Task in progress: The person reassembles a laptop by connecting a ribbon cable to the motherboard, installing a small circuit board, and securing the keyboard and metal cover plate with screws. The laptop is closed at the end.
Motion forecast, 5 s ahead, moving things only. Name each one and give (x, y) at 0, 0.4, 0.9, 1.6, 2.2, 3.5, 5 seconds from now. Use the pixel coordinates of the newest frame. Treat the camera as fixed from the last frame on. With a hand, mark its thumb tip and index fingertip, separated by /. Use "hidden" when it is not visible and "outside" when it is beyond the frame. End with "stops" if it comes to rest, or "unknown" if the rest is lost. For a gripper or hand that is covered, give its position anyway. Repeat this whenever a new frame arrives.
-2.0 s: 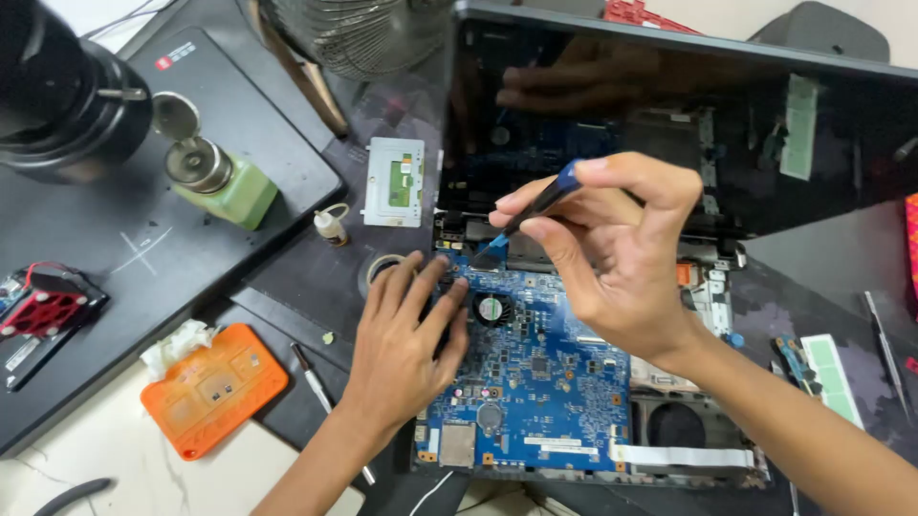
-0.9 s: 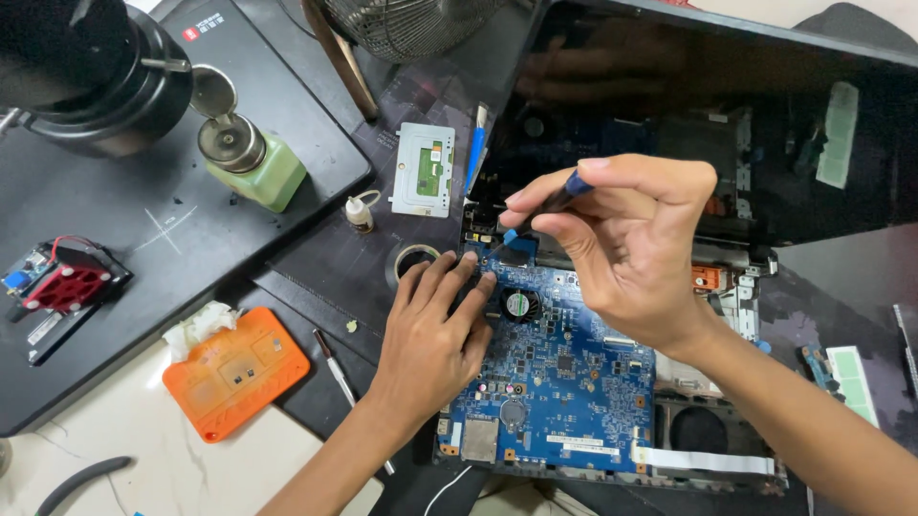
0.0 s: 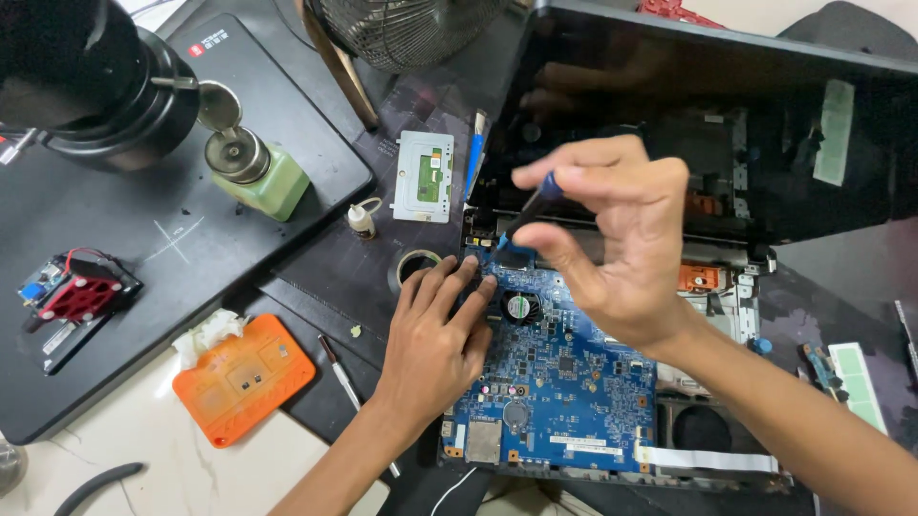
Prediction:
black and blue precision screwdriver: (528, 212) (548, 218) (559, 218) (545, 211) outside outside outside
small blue circuit board: (821, 368) (821, 368) (821, 368) (821, 368) hidden (839, 369) (763, 438)
white ribbon cable: (707, 460) (707, 460) (707, 460) (707, 460) (707, 460) (707, 460) (752, 454)
left hand: (479, 323)/(489, 276) (481, 320)/(492, 276) (480, 321)/(492, 276) (485, 319)/(499, 275) (495, 302)/(511, 270) (783, 368)/(799, 345) (788, 461)/(788, 448)
right hand: (525, 239)/(580, 176) (525, 236)/(582, 192) (536, 231)/(594, 192) (529, 233)/(561, 194) outside (864, 403)/(893, 375) (822, 446)/(801, 406)

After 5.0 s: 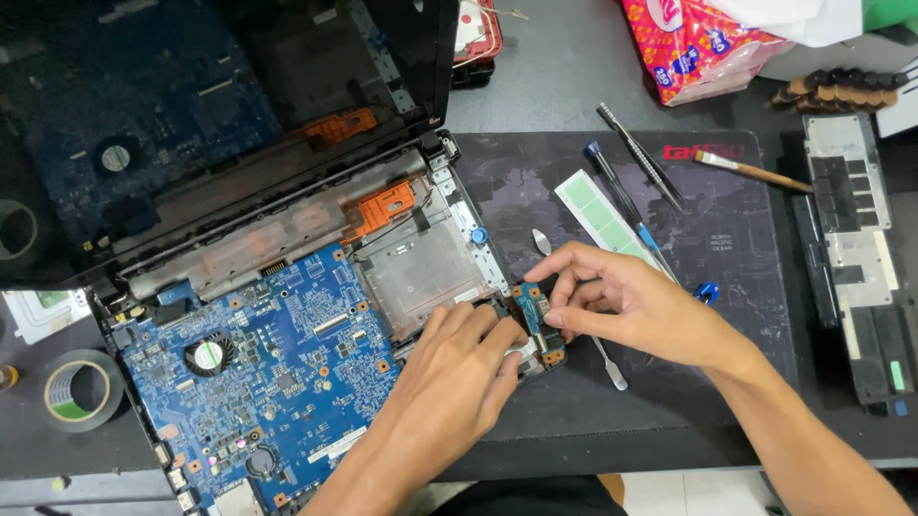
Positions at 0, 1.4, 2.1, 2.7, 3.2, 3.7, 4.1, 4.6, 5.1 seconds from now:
small blue circuit board: (539, 321) (526, 306) (512, 304) (554, 339) (540, 324) (555, 298) (555, 301) (542, 324) (536, 326)
left hand: (516, 363)/(515, 347) (528, 373)/(523, 351) (538, 364)/(528, 343) (541, 349)/(560, 296) (501, 350)/(503, 323) (532, 355)/(525, 337) (510, 360)/(514, 339) (509, 331)/(509, 310) (500, 372)/(513, 339)
right hand: (550, 321)/(530, 286) (551, 317)/(524, 286) (551, 336)/(521, 296) (565, 318)/(540, 285) (555, 321)/(533, 284) (573, 301)/(554, 256) (572, 302)/(553, 261) (558, 318)/(535, 282) (551, 320)/(529, 286)

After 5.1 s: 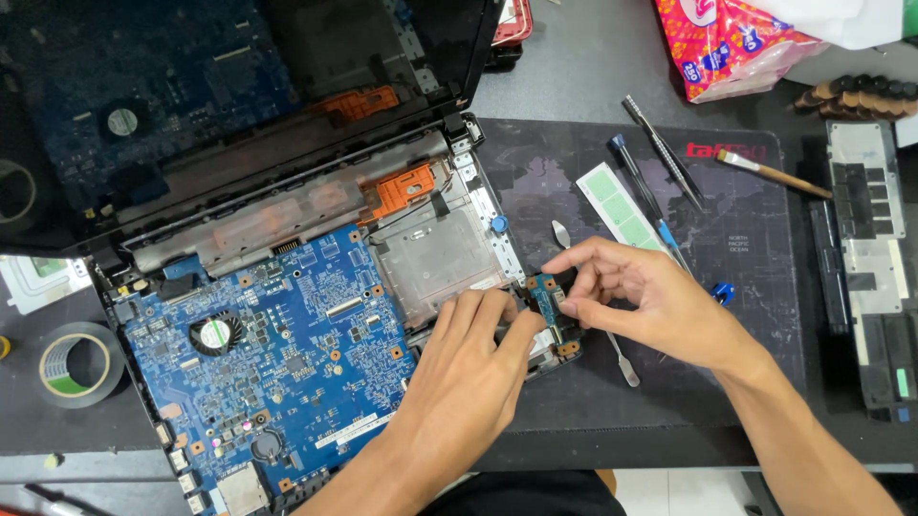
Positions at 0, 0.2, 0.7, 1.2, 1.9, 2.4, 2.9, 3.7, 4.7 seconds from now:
white ribbon cable: (539, 344) (541, 343) (541, 344) (541, 344) (542, 344) (519, 351) stops
left hand: (517, 360)/(533, 327) (524, 359)/(532, 331) (526, 357)/(532, 329) (521, 359)/(533, 327) (520, 362)/(533, 330) (509, 371)/(540, 331) (518, 383)/(545, 335) (518, 380)/(541, 333) (515, 367)/(546, 343)

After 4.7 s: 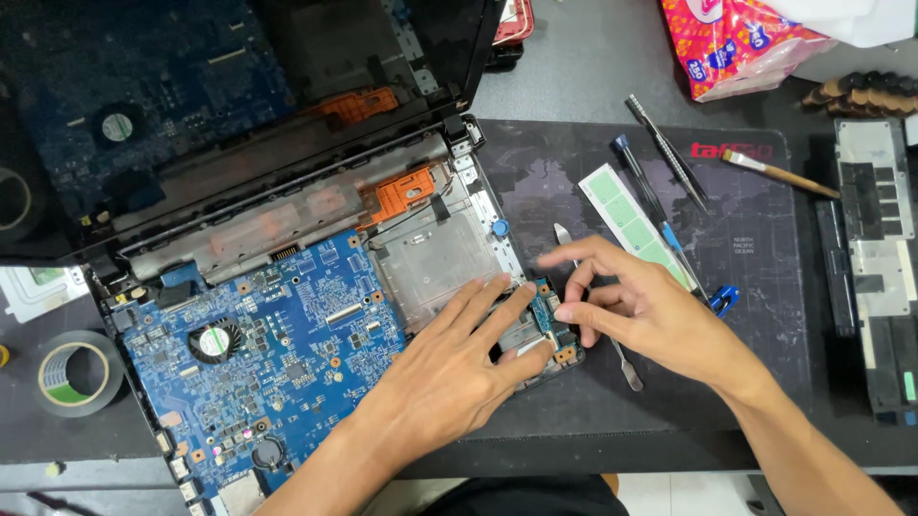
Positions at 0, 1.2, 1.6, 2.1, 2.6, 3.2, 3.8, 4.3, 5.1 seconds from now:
white ribbon cable: (525, 351) (520, 355) (519, 355) (505, 363) (478, 387) stops
metal tweezers: (667, 152) (667, 152) (667, 152) (667, 152) (667, 152) (667, 152) (643, 149) (538, 253) (410, 329)
left hand: (515, 373)/(546, 349) (525, 372)/(562, 337) (528, 372)/(555, 342) (533, 415)/(547, 336) (374, 444)/(361, 407) (406, 443)/(410, 398) (381, 419)/(379, 380) (379, 438)/(384, 398) (373, 445)/(385, 398)
right hand: (565, 320)/(542, 268) (562, 334)/(530, 269) (573, 299)/(541, 271) (611, 229)/(609, 205) (510, 364)/(499, 338) (722, 227)/(715, 211) (665, 177)/(668, 142) (558, 295)/(544, 241) (432, 350)/(420, 318)

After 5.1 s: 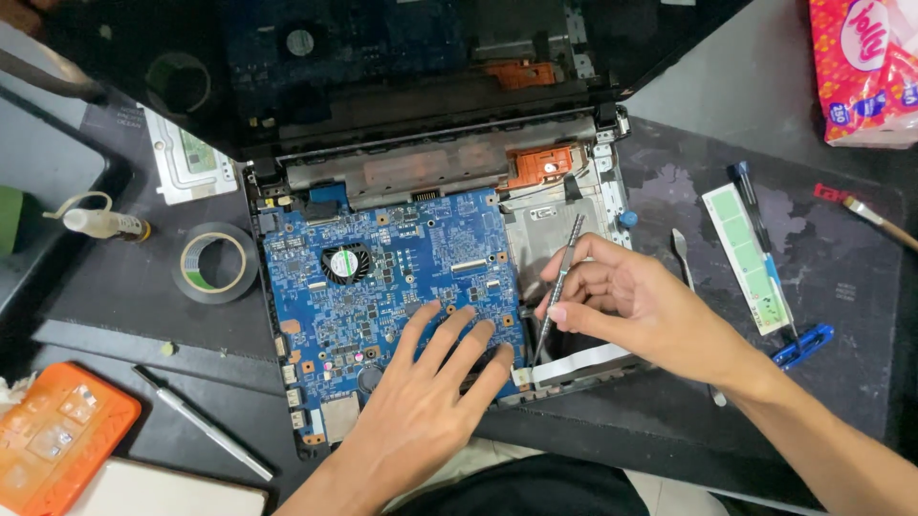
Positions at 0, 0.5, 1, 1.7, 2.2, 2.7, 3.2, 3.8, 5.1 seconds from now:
metal tweezers: (559, 287) (572, 282) (570, 281) (576, 282) (577, 282) (577, 284) (575, 283) (574, 286) (558, 281)
left hand: (479, 391)/(501, 350) (492, 401)/(512, 376) (493, 398)/(510, 383) (518, 392)/(505, 380) (525, 401)/(520, 402) (521, 407)/(518, 401) (522, 409)/(519, 402) (524, 409)/(519, 402) (491, 378)/(496, 356)
right hand: (557, 315)/(546, 283) (574, 299)/(559, 272) (573, 295)/(559, 271) (574, 304)/(562, 273) (576, 305)/(565, 274) (575, 305)/(564, 274) (573, 307)/(562, 275) (571, 310)/(560, 278) (548, 311)/(543, 280)

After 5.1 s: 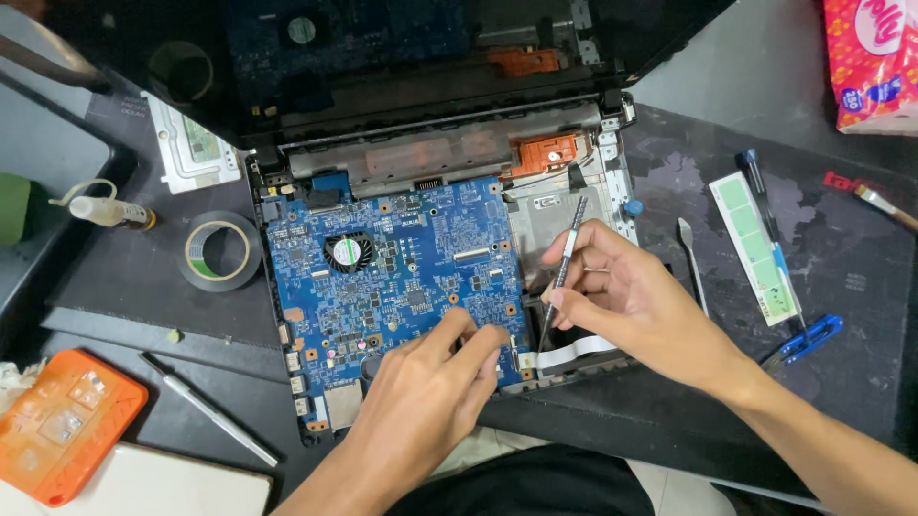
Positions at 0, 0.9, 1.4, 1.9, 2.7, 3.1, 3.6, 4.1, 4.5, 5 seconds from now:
black and blue precision screwdriver: (770, 225) (770, 225) (770, 225) (770, 225) (770, 225) (770, 225) (770, 225) (834, 227) (825, 207) (798, 195)
metal tweezers: (562, 272) (558, 270) (554, 267) (557, 268) (693, 219) (716, 242) (748, 251) stops
small blue magnet with screws: (633, 208) (633, 208) (633, 208) (633, 208) (633, 208) (633, 208) (674, 216) (720, 226) (741, 239) (737, 237)
left hand: (494, 369)/(498, 347) (496, 366)/(496, 350) (494, 377)/(496, 352) (482, 407)/(509, 360) (479, 410)/(507, 352) (569, 340)/(577, 313) (665, 208)/(668, 194) (722, 216)/(727, 209) (741, 227)/(749, 223) (737, 227)/(745, 223)
right hand: (552, 302)/(547, 271) (547, 299)/(542, 268) (546, 297)/(539, 263) (548, 300)/(541, 264) (676, 244)/(671, 203) (720, 238)/(734, 206) (822, 222)/(842, 194) (800, 232)/(817, 196) (792, 237)/(823, 191) (779, 241)/(805, 189)

